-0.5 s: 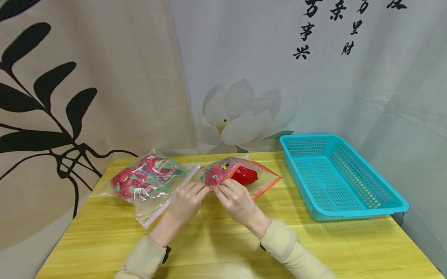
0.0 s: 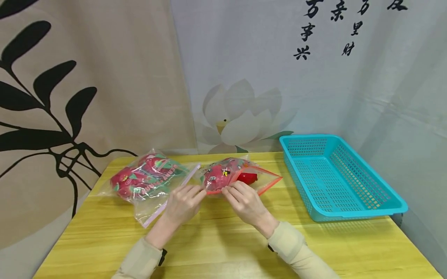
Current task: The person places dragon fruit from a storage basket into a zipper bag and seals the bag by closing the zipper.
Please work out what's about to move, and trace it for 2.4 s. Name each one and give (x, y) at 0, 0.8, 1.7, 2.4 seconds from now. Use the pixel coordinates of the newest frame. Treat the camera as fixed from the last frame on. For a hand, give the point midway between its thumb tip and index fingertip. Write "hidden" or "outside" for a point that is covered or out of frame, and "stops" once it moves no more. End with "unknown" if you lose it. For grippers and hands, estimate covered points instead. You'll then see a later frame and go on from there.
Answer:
zipper bag with red seal holding dragon fruit: (234, 176) (230, 182) stops
left hand: (200, 191) (193, 203) (202, 206) (193, 204)
right hand: (219, 190) (226, 200) (228, 201) (232, 200)

